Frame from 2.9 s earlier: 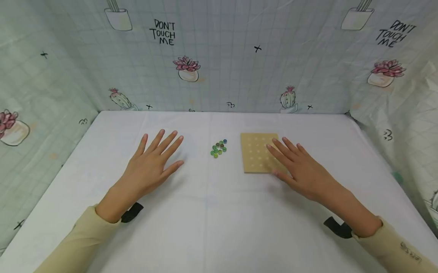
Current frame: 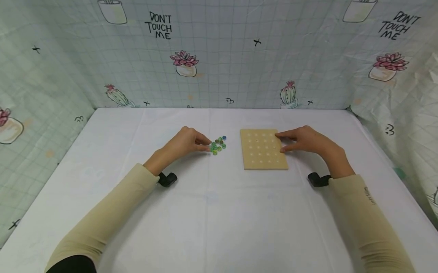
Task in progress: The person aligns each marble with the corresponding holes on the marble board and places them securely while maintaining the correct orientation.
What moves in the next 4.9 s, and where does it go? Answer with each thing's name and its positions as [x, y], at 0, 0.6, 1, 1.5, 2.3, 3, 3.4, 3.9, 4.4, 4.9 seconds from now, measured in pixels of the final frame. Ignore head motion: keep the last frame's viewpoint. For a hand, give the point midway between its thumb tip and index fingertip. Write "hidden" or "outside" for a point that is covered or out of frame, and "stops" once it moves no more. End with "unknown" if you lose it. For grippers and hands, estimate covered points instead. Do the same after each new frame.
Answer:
green glass marble: [212, 149] [212, 149] [211, 149] [212, 148] [215, 141] [224, 138] [234, 134] [243, 132] [248, 125] [249, 131]
left hand: [209, 147] [209, 150] [210, 151] [210, 151] [212, 144] [224, 139] [233, 135] [242, 133] [248, 125] [249, 132]

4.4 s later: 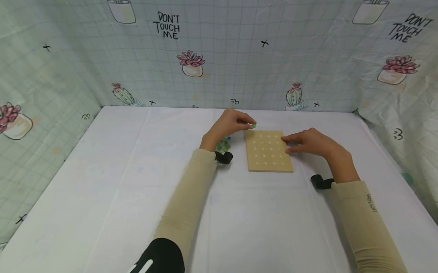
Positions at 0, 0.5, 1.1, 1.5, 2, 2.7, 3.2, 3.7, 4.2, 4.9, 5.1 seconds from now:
green glass marble: [254, 126] [255, 133] stops
left hand: [253, 126] [254, 133] [253, 135] [252, 134] [233, 130] [218, 150] [214, 148] [217, 146] stops

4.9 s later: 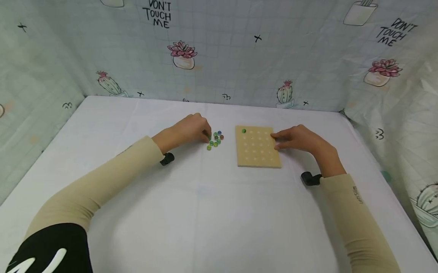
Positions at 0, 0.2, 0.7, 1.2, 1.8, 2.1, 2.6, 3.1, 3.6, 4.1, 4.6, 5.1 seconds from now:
clear green glass marble: [209, 139] [208, 139] [208, 130] [221, 128] [232, 130] [241, 127] [248, 125] [253, 125] [254, 129] stops
left hand: [208, 141] [208, 140] [207, 132] [219, 131] [232, 132] [240, 129] [248, 127] [253, 126] [253, 130] [253, 131] [253, 131] [244, 127]

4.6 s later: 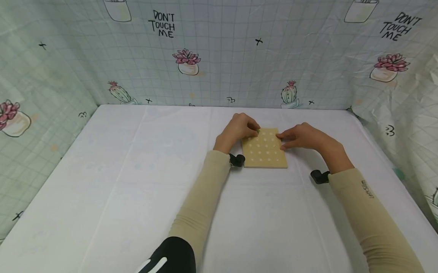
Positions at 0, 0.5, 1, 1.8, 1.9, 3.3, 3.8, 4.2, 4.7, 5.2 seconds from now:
yellow-green glass marble: [215, 150] [215, 150] [215, 150] [215, 150] [215, 150] [216, 150] [216, 150] [216, 150] [219, 145] [227, 142]
left hand: [258, 132] [248, 128] [232, 128] [214, 145] [212, 146] [214, 153] [214, 152] [214, 152] [216, 147] [225, 144]

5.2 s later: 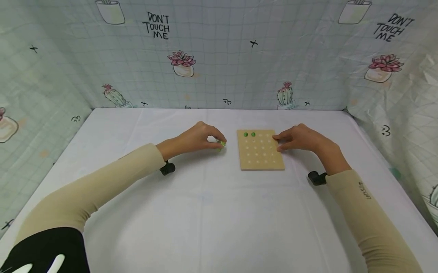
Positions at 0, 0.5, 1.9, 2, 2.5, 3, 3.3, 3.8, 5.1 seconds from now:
yellow-green glass marble: [223, 144] [238, 137] [247, 128] [248, 128] [255, 128] [262, 125] [263, 126] [262, 127] [261, 133]
left hand: [222, 146] [237, 140] [247, 129] [248, 129] [255, 129] [262, 126] [264, 128] [263, 129] [261, 134]

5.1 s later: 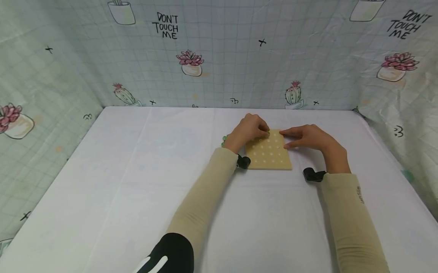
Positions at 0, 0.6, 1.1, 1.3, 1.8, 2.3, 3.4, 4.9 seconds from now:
light green glass marble: [226, 148] [226, 148] [226, 148] [226, 148] [226, 148] [227, 149] [228, 148] [239, 142]
left hand: [268, 133] [259, 130] [237, 134] [230, 141] [220, 152] [225, 150] [226, 151] [237, 145]

